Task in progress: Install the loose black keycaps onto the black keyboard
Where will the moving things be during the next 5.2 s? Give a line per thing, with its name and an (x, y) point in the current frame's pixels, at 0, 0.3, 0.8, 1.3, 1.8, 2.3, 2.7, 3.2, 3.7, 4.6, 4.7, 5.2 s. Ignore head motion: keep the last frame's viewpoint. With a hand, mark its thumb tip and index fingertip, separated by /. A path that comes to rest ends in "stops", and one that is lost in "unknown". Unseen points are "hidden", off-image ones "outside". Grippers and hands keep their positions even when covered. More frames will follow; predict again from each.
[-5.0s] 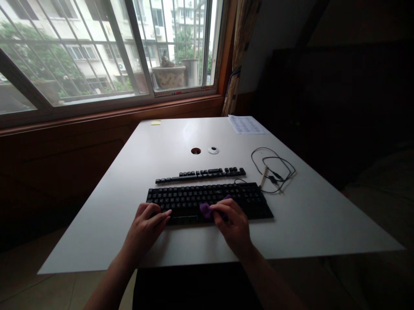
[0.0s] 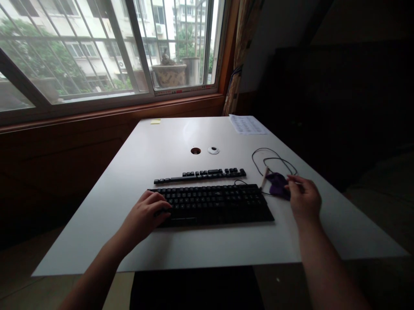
purple cloth: (279, 185) (278, 185) (278, 185) (277, 183) (275, 186) (203, 227) (203, 227) (203, 226) (207, 227) (210, 221) stops
black keycap: (170, 210) (171, 213) (172, 214) (174, 214) (184, 220) (195, 221) (197, 220) (195, 219) (199, 222) (194, 218) (195, 218) (192, 221)
left hand: (168, 212)/(171, 208) (170, 215)/(173, 211) (171, 215)/(173, 211) (171, 219)/(173, 212) (184, 224)/(181, 218) (199, 226)/(194, 222) (198, 223)/(198, 219) (197, 221)/(196, 219) (197, 226)/(198, 224) (193, 222)/(193, 220) (194, 222)/(193, 220) (190, 226)/(188, 222)
right hand: (290, 182)/(288, 177) (290, 182)/(288, 176) (289, 181)/(286, 177) (276, 185)/(275, 185) (278, 184)/(279, 181) (205, 220)/(200, 217) (203, 220)/(202, 219) (203, 220)/(200, 221) (206, 216)/(205, 217) (212, 213)/(209, 212) (207, 217)/(204, 216) (209, 213)/(206, 212)

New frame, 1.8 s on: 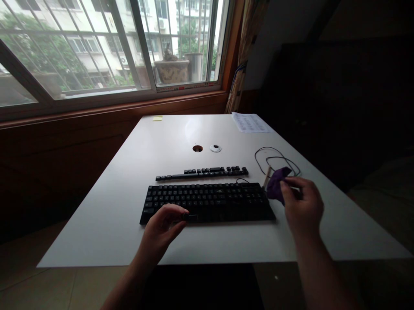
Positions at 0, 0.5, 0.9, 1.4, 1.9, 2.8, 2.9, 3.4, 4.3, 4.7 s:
purple cloth: (278, 184) (204, 224) (204, 224) (204, 223) (209, 224) (212, 218) (209, 219) (210, 218) (208, 206) (237, 206)
black keycap: (186, 217) (197, 217) (198, 217) (197, 215) (200, 219) (196, 215) (197, 215) (193, 218) (189, 218) (164, 208)
left hand: (186, 221)/(183, 215) (200, 222)/(196, 219) (200, 220)/(199, 216) (198, 218)/(197, 216) (198, 223)/(199, 221) (194, 218)/(194, 217) (195, 219)/(195, 217) (191, 222)/(189, 219) (187, 221)/(185, 217) (163, 208)/(159, 205)
right hand: (281, 183)/(283, 179) (206, 217)/(201, 214) (204, 217)/(203, 216) (204, 217)/(201, 218) (208, 213)/(207, 215) (213, 211)/(210, 210) (209, 214)/(206, 213) (210, 210)/(208, 209) (211, 211)/(203, 208) (238, 199)/(234, 196)

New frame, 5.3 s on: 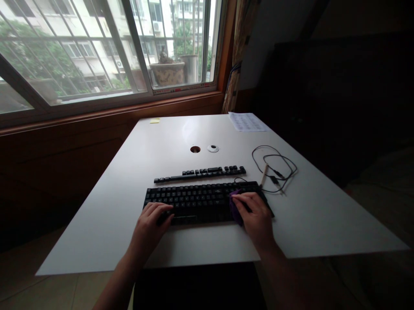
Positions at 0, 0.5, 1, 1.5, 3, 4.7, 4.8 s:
purple cloth: (235, 208) (234, 208) (235, 208) (234, 208) (235, 208) hidden (282, 193)
left hand: (171, 214)/(173, 209) (171, 213)/(174, 211) (170, 216)/(175, 210) (169, 220)/(175, 211) (167, 221)/(173, 211) (134, 190)/(135, 183) (134, 189)/(136, 182)

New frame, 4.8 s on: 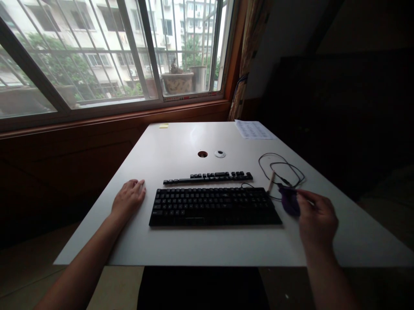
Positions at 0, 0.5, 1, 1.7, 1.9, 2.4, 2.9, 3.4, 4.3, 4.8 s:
black keycap: (192, 176) (192, 176) (192, 176) (192, 176) (192, 176) (192, 175) (189, 180) (189, 211) (192, 213) hidden
left hand: (144, 189)/(145, 183) (147, 184)/(149, 178) (149, 177)/(147, 170) stops
right hand: (299, 194)/(298, 191) (271, 188)/(267, 185) (200, 173)/(200, 173) (192, 175)/(191, 175) (191, 173)/(190, 173) (191, 173)/(190, 173) (190, 181)/(189, 180) (191, 215)/(190, 211) (194, 217)/(190, 209) (191, 225)/(186, 211)

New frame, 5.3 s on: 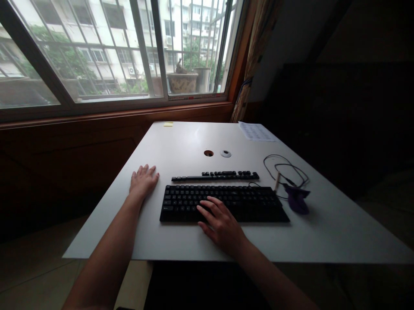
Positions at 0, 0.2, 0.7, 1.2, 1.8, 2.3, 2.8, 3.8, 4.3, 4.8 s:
right hand: (201, 222)/(196, 207) (201, 222)/(196, 207) (201, 221)/(198, 206) (202, 220)/(197, 206) (203, 220)/(197, 207) (202, 222)/(198, 208) (202, 222)/(197, 209) (202, 221)/(197, 210) (211, 197)/(205, 191) (209, 177)/(204, 173)

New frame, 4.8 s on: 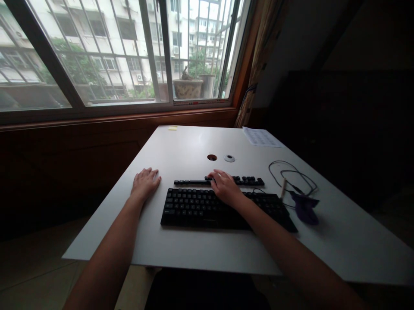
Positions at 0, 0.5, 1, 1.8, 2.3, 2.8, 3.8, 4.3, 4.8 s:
black keycap: (207, 178) (207, 178) (205, 176) (204, 193) (207, 213) (208, 214) (209, 214) hidden hidden
right hand: (212, 182)/(207, 177) (208, 179)/(203, 175) (204, 173)/(201, 170) (205, 195)/(204, 194) (207, 215)/(206, 215) (208, 216)/(207, 217) (209, 219)/(205, 217) (209, 221)/(205, 218) (211, 226)/(204, 214)

